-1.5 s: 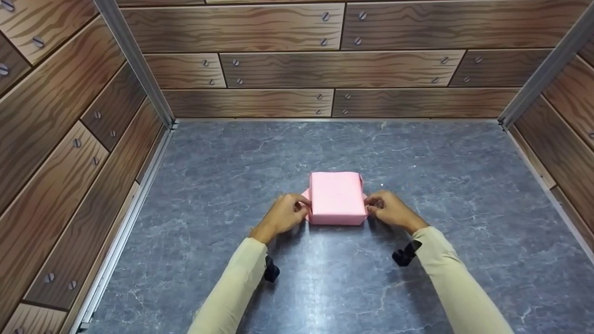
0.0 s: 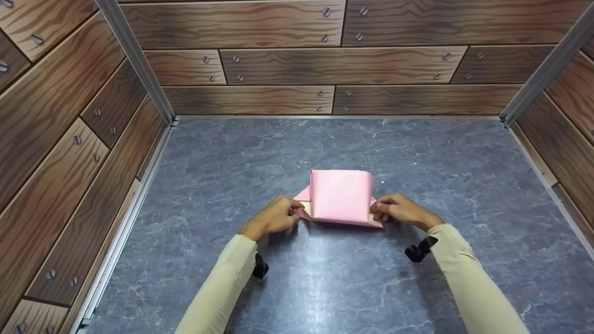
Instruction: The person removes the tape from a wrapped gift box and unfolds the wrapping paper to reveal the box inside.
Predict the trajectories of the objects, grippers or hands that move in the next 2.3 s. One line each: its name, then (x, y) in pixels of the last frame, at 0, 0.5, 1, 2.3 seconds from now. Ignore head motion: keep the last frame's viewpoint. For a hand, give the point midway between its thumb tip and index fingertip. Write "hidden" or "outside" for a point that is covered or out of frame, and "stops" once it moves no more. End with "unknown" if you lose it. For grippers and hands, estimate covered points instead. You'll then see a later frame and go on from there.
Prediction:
pink wrapping paper with cream underside: (339, 199) (339, 203) (341, 231) (340, 225)
left hand: (311, 217) (311, 216) (311, 230) (322, 176)
right hand: (380, 212) (380, 216) (377, 222) (369, 178)

